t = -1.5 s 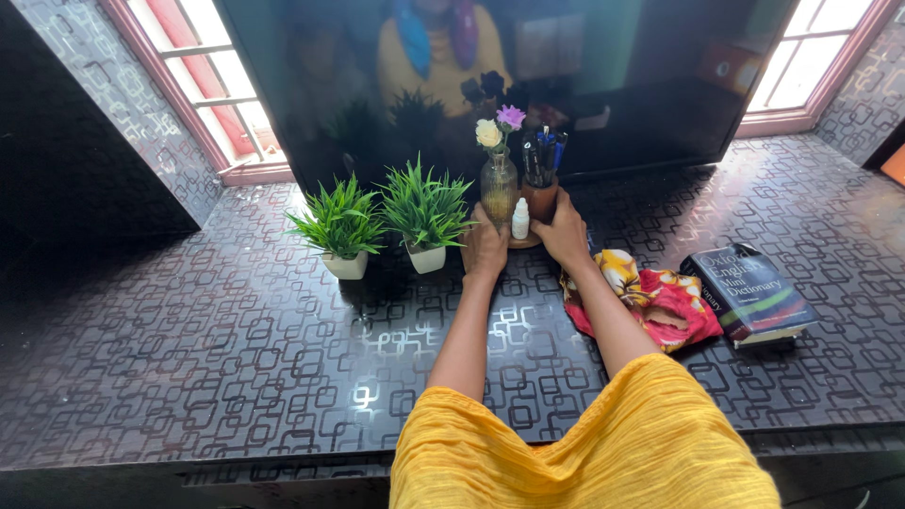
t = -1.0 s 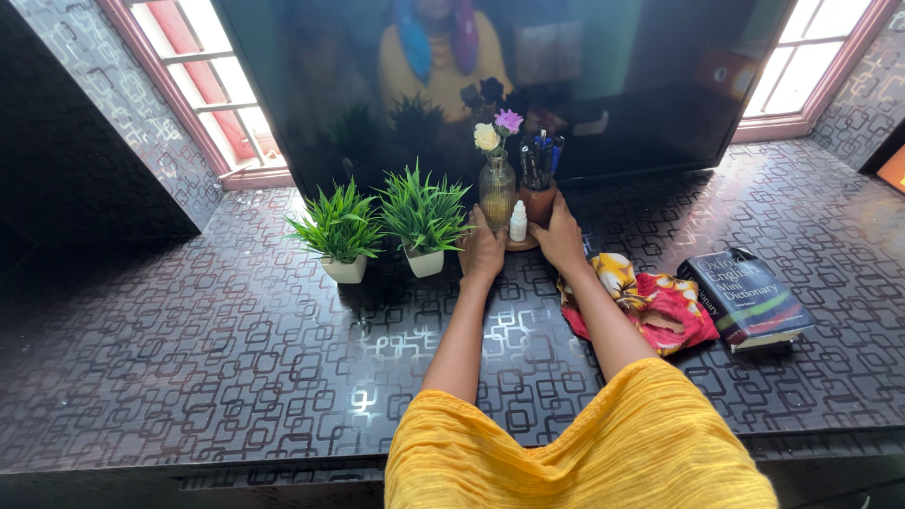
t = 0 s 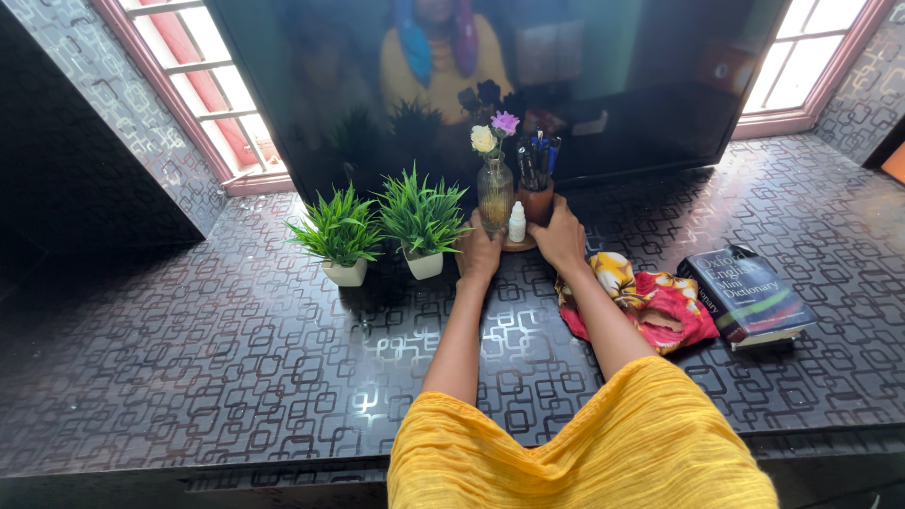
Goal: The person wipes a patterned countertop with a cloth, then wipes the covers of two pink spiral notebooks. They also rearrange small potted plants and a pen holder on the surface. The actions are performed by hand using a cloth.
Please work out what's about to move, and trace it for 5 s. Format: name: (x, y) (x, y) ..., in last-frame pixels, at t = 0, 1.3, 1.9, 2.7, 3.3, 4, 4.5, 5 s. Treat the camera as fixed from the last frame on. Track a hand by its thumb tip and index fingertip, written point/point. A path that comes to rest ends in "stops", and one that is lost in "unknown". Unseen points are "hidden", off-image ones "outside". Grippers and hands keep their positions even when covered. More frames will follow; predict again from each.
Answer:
left hand: (504, 230)/(477, 209) (481, 244)/(477, 236) (474, 287)/(474, 282) (317, 323)/(326, 325) (353, 347)/(347, 336) (346, 338)/(346, 334) stops
right hand: (527, 224)/(552, 195) (558, 211)/(585, 166) (434, 296)/(435, 272) (423, 304)/(439, 289) (421, 307)/(430, 303) (414, 321)/(421, 315) (416, 324)/(422, 320) (402, 334)/(409, 328)

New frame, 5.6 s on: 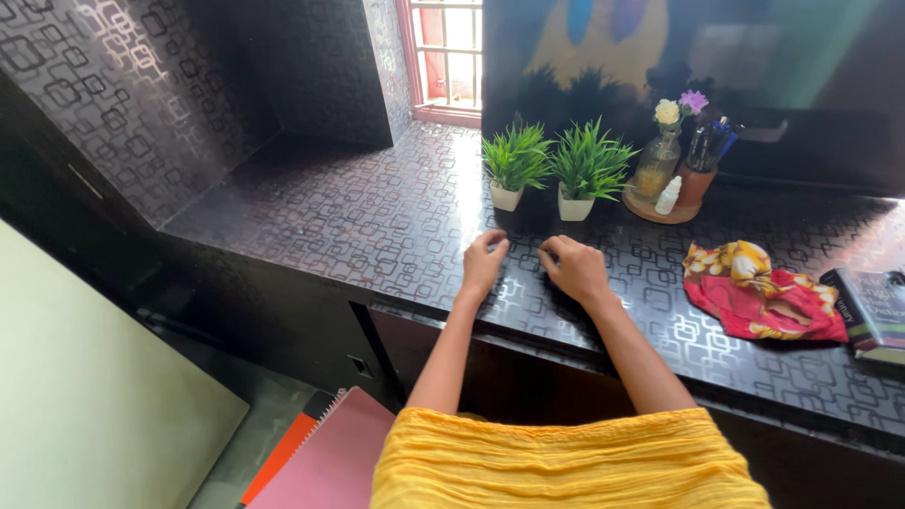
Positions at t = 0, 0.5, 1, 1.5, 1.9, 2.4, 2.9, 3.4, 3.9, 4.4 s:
small green plant in white pot: (512, 170) (512, 170) (512, 170) (512, 170) (524, 165) (522, 163) (524, 162) (525, 163) (505, 140) (465, 110)
left hand: (506, 240)/(502, 232) (473, 203)/(474, 189) (489, 202)/(483, 185) (483, 187)/(484, 189) (500, 194)/(502, 182) (498, 192)/(501, 183) (499, 192)/(502, 184) (502, 192)/(504, 181) (483, 176)/(481, 165) (453, 140)/(446, 133)
right hand: (540, 254)/(545, 252) (539, 252)/(542, 249) (518, 210)/(543, 192) (522, 204)/(546, 187) (518, 204)/(538, 180) (516, 196)/(535, 178) (518, 197)/(537, 179) (515, 193)/(534, 180) (490, 170)/(506, 165) (455, 135)/(471, 130)

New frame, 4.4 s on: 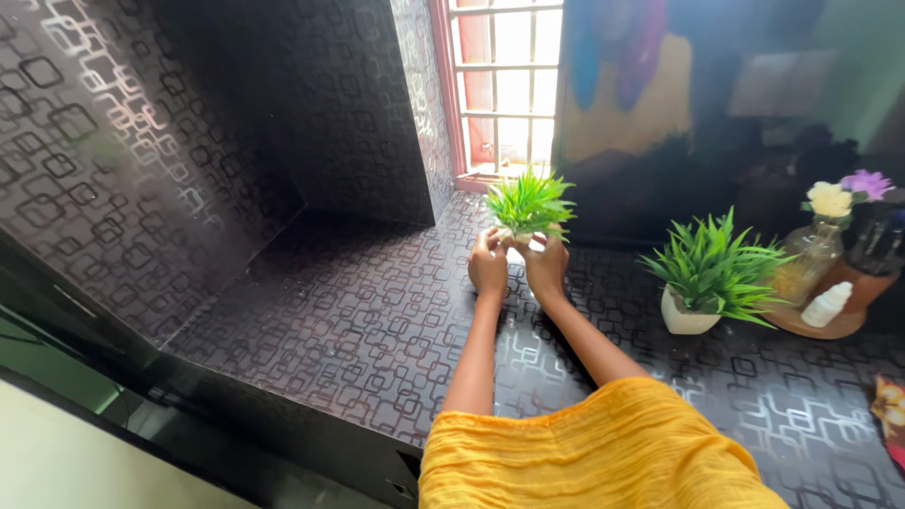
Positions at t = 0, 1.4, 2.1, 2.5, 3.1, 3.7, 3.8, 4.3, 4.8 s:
small green plant in white pot: (525, 212) (505, 194) (497, 200) stops
left hand: (506, 240)/(496, 231) (504, 233)/(483, 211) (567, 243)/(549, 205) (570, 244)/(551, 204) (571, 237)/(550, 194) (555, 257)/(530, 231) (552, 264)/(528, 235) (569, 311)/(551, 294) (629, 317)/(621, 293)
right hand: (511, 238)/(529, 230) (510, 240)/(519, 215) (587, 236)/(635, 243) (577, 241)/(632, 234) (573, 230)/(631, 226) (562, 249)/(611, 240) (550, 270)/(580, 252) (750, 354)/(751, 341) (748, 334)/(770, 314)

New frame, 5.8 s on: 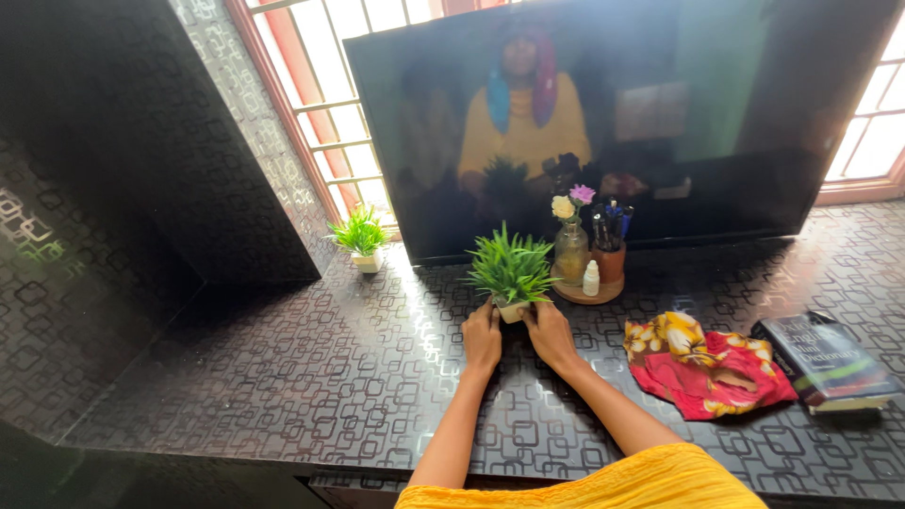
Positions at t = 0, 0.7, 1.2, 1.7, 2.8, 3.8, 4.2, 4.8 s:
bushier green plant in white pot: (511, 276) (515, 309) (552, 362) (551, 363) (548, 363) outside outside outside
left hand: (496, 311)/(493, 296) (518, 353)/(502, 331) (551, 399)/(542, 385) (543, 399)/(533, 379) (541, 399)/(533, 379) (883, 389)/(865, 374) outside outside
right hand: (521, 308)/(527, 294) (533, 346)/(541, 329) (572, 406)/(581, 384) (567, 409)/(577, 387) (566, 413)/(575, 388) outside outside outside

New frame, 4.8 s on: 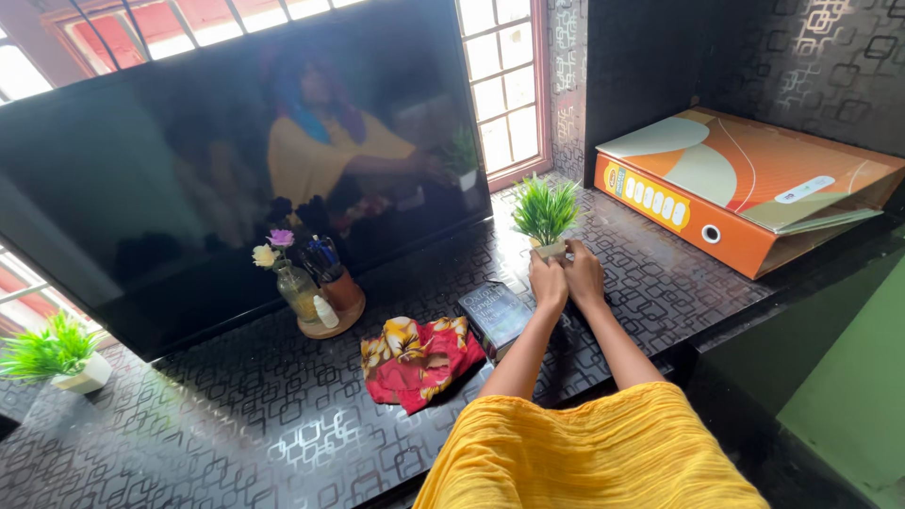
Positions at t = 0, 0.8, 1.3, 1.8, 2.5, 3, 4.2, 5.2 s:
bushier green plant in white pot: (546, 219) (544, 195) (531, 183) stops
red and yellow floral cloth: (419, 361) (419, 361) (419, 361) (419, 361) (419, 361) (419, 361) (410, 347) (435, 371)
dark English mini dictionary: (496, 317) (496, 317) (496, 317) (496, 317) (496, 317) (496, 317) (496, 317) (445, 418)
left hand: (552, 256)/(534, 247) (554, 223)/(532, 222) (541, 215)/(516, 205) (537, 208)/(510, 199) (536, 229)/(520, 232) (478, 368)/(468, 326) (378, 447)/(350, 417) (413, 474)/(380, 425)
right hand: (556, 254)/(565, 239) (558, 223)/(559, 217) (538, 214)/(546, 199) (537, 217)/(539, 193) (553, 209)/(566, 201) (556, 280)/(579, 253) (439, 360)/(418, 343) (431, 397)/(459, 367)

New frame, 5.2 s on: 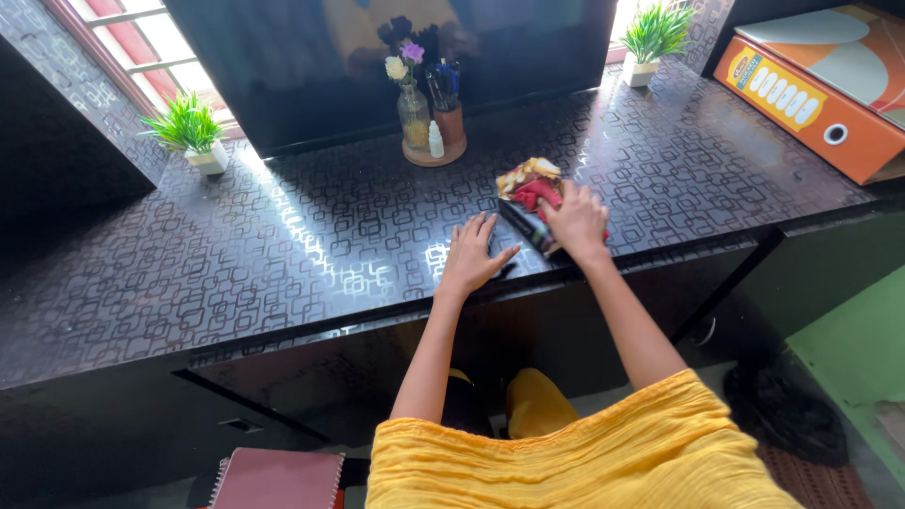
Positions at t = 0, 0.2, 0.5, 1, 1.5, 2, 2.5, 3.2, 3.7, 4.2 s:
red and yellow floral cloth: (536, 189) (524, 198) (543, 209) (530, 203) (509, 216) (517, 215) (519, 216) (528, 235) (598, 257) (527, 236)
dark English mini dictionary: (540, 226) (521, 243) (526, 241) (522, 242) (521, 243) (523, 242) (521, 245) (524, 239) (531, 237) (525, 228)
left hand: (518, 251)/(492, 214) (524, 262)/(495, 213) (522, 269)/(486, 202) (531, 272)/(502, 212) (530, 271)/(500, 212) (531, 269)/(492, 207) (533, 272)/(492, 209) (531, 272)/(494, 207) (530, 276)/(506, 206) (532, 264)/(491, 199)
right hand: (538, 202)/(566, 185) (531, 217)/(554, 209) (542, 229)/(560, 212) (532, 230)/(548, 194) (501, 218)/(500, 196) (512, 212)/(508, 196) (516, 212)/(514, 196) (529, 241)/(517, 221) (592, 260)/(592, 244) (528, 235)/(522, 220)

